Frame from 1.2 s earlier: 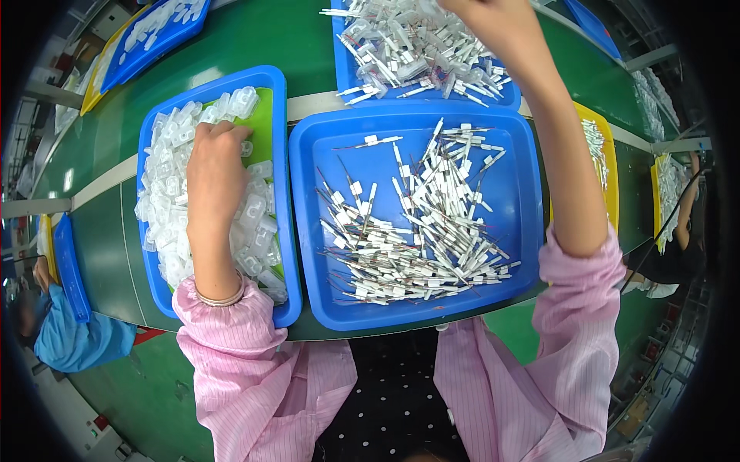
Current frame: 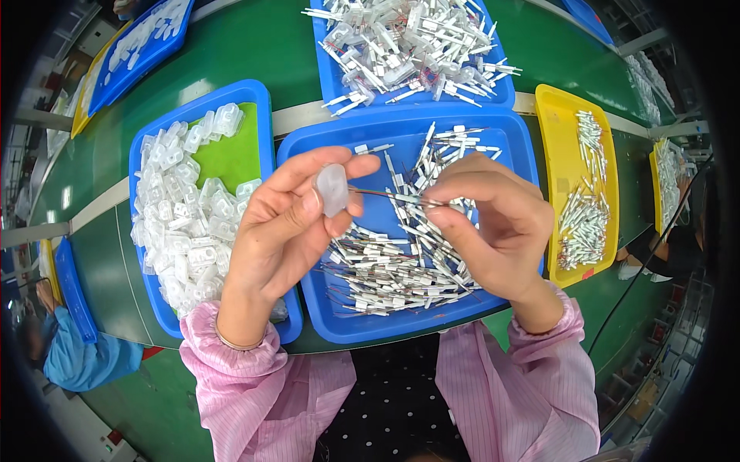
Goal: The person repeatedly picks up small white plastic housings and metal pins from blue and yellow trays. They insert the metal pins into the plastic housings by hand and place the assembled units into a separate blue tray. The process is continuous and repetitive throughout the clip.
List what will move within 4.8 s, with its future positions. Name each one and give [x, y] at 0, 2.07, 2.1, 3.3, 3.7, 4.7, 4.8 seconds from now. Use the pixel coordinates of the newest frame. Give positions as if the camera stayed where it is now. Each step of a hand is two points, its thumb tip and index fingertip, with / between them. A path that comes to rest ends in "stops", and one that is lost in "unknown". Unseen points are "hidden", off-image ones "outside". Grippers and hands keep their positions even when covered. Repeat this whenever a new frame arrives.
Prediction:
translucent plastic housing: [332, 189] [351, 204] [351, 203] [364, 211] [362, 210] [369, 215] [370, 219]
white ceramic pin with tab and wire: [414, 200] [386, 205] [385, 203] [407, 220] [405, 212] [411, 219] [413, 224]
white ceramic pin with red wire: hidden hidden hidden [472, 253] [459, 265] [434, 242] [437, 237]
left hand: [310, 191]/[339, 144] [350, 218]/[350, 184] [349, 216]/[350, 184] [366, 231]/[371, 180] [364, 233]/[370, 181] [367, 238]/[371, 192] [371, 242]/[372, 195]
right hand: [434, 210]/[435, 195] [572, 199]/[576, 204] [569, 199]/[573, 205] [452, 253]/[463, 247] [443, 263]/[457, 258] [415, 240]/[418, 231] [410, 241]/[415, 233]

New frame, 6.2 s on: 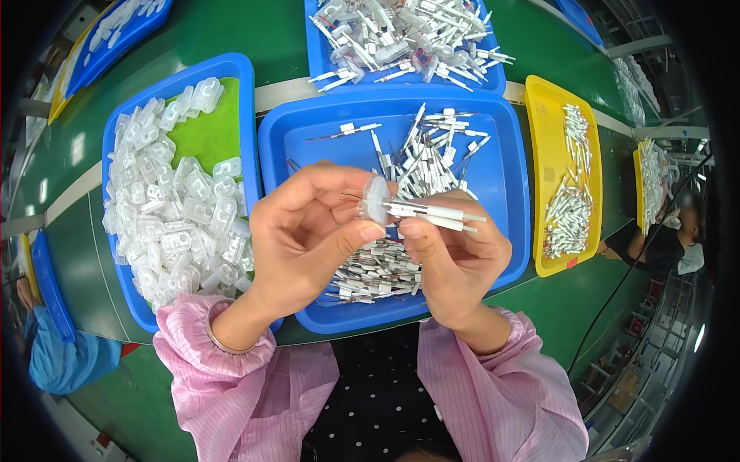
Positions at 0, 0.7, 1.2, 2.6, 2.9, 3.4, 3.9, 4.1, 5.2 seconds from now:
white ceramic pin with tab and wire: [423, 210] [414, 195] [414, 196] hidden hidden hidden hidden hidden hidden
translucent plastic housing: hidden hidden hidden [269, 151] [330, 184] [375, 161] [374, 195] [371, 196] [371, 207]
white ceramic pin with tab and wire: hidden hidden hidden hidden hidden [477, 170] [454, 188] [444, 197] [431, 220]
left hand: [375, 227]/[372, 179] [367, 213]/[367, 172] [368, 211]/[367, 175] [273, 145]/[263, 143] [307, 185]/[334, 134] [352, 163]/[372, 121] [366, 200]/[370, 147] [360, 204]/[374, 160] [368, 224]/[376, 156]
right hand: [402, 226]/[415, 207] [391, 213]/[406, 194] [410, 215]/[412, 196] [457, 172]/[456, 164] [452, 165]/[448, 152] [478, 183]/[480, 165] [452, 190]/[454, 181] [445, 201]/[450, 192] [449, 230]/[458, 219]

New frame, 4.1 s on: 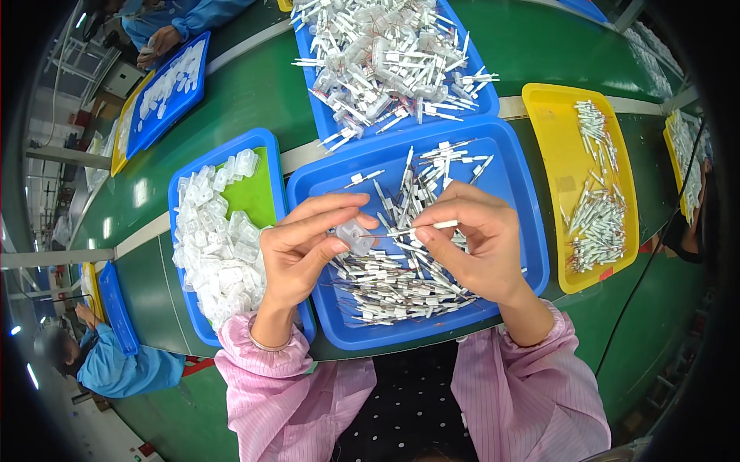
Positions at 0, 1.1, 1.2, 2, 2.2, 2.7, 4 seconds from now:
translucent plastic housing: [354, 237] [360, 244] [358, 243] [373, 257] [358, 239] [373, 212] [386, 234]
white ceramic pin with tab and wire: [419, 230] [397, 251] [387, 249] [390, 261] [388, 241] [394, 196] [418, 234]
left hand: [345, 243]/[355, 209] [360, 257]/[359, 205] [361, 258]/[360, 211] [376, 271]/[369, 241] [358, 248]/[353, 218] [362, 215]/[371, 195] [388, 253]/[390, 202]
right hand: [422, 233]/[421, 226] [420, 258]/[418, 249] [414, 254]/[414, 245] [411, 265]/[412, 259] [525, 208]/[527, 202] [566, 215]/[566, 206] [463, 293]/[464, 275]

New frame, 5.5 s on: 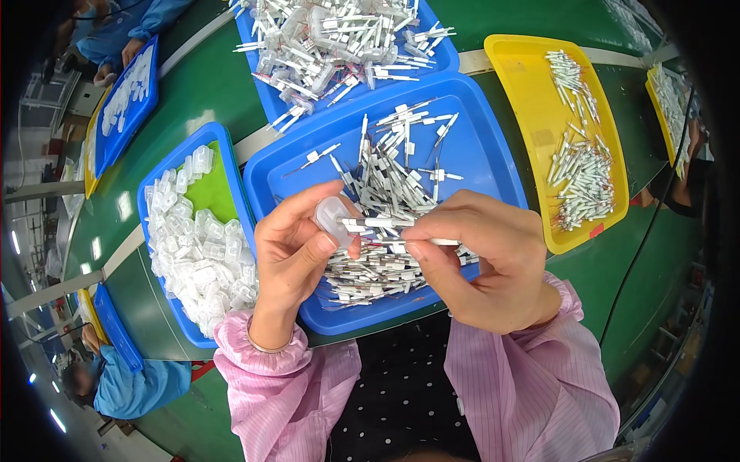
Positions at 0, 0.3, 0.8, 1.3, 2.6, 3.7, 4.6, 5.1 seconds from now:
white ceramic pin with red wire: [430, 241] [396, 242] [390, 243] [404, 217] hidden hidden hidden hidden
translucent plastic housing: hidden hidden hidden hidden hidden [274, 173] [302, 198] [322, 208]
white ceramic pin with tab and wire: hidden hidden hidden hidden hidden hidden [368, 199] [340, 205]
left hand: [332, 242]/[333, 180] [332, 240]/[333, 179] [334, 240]/[335, 179] [342, 242]/[341, 178] [307, 197]/[312, 184] [257, 175]/[269, 137] [295, 214]/[303, 167] [322, 224]/[326, 190]
right hand: [422, 244]/[420, 231] [421, 252]/[420, 240] [416, 254]/[410, 246] [389, 233]/[386, 222] [441, 4]/[452, 12] [397, 141]/[386, 133] [389, 196]/[378, 185] [359, 202]/[355, 197]

